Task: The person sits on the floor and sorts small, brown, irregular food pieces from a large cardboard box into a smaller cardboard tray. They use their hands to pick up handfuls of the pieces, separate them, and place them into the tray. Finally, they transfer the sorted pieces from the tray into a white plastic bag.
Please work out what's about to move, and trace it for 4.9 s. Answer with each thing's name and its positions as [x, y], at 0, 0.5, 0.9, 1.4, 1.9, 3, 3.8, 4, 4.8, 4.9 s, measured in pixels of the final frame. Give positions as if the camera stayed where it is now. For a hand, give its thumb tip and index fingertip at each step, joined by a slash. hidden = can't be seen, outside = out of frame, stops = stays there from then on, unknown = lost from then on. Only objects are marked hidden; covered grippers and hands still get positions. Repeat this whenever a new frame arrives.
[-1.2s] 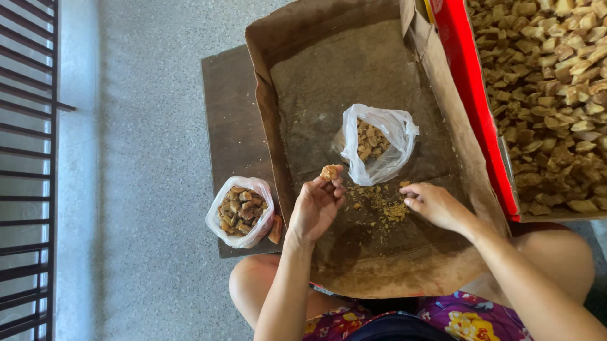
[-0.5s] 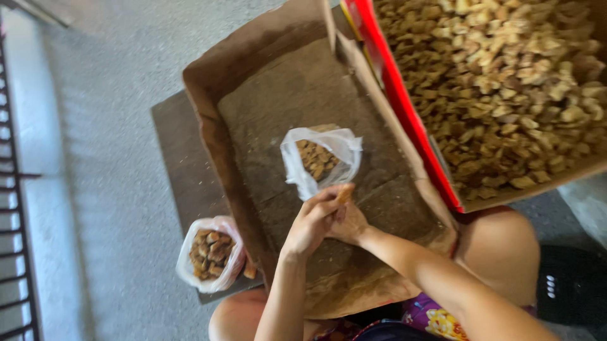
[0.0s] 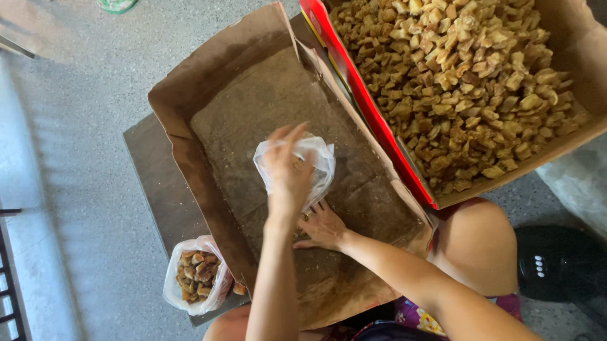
pile of brown food crumbs: hidden hidden [321, 199] [319, 218] [333, 218] [309, 226] [309, 226] [309, 226] [316, 232] [317, 232]
white plastic bag of small food bits: [302, 167] [290, 170] [287, 167] [279, 167] [286, 163] [285, 170] [287, 175] stops
left hand: [319, 156]/[308, 128] [274, 195]/[259, 168] [267, 198]/[245, 164] [263, 195]/[238, 162] [260, 185]/[239, 149] [265, 201]/[242, 169] [269, 207]/[247, 174] [269, 206]/[246, 174] [274, 210]/[250, 177] [275, 211]/[251, 178]
right hand: [293, 247]/[285, 210] [309, 221]/[308, 215] [312, 201]/[319, 200] [272, 150]/[270, 147] [277, 244]/[267, 227] [330, 192]/[326, 186] [307, 233]/[299, 229] [316, 202]/[309, 195] [325, 231]/[313, 221] [324, 239]/[314, 230]

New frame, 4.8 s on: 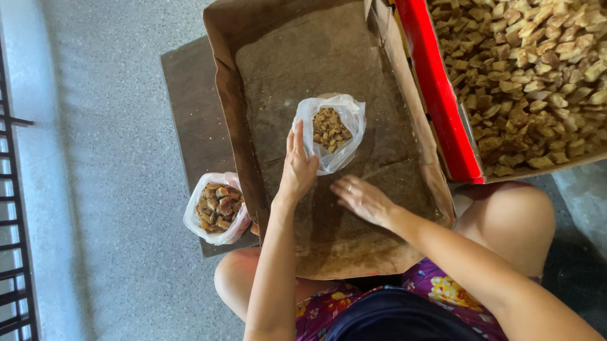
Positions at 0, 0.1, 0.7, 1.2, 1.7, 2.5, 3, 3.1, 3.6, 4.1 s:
pile of brown food crumbs: [348, 189] [349, 190] [349, 196] [351, 188] [352, 191] [353, 193] [343, 200] [353, 197] [350, 195] [357, 201]
left hand: [312, 159]/[297, 119] [312, 160]/[298, 121] [312, 162]/[297, 122] [313, 149]/[300, 107] [311, 148]/[297, 107] [311, 153]/[298, 112] stops
right hand: [348, 196]/[338, 184] [345, 203]/[337, 193] [354, 210]/[348, 200] [349, 191]/[347, 186] [330, 114]/[322, 114] [355, 196]/[350, 190] [343, 203]/[341, 202] [356, 195]/[351, 195] [349, 197]/[342, 190] [362, 193]/[353, 192]

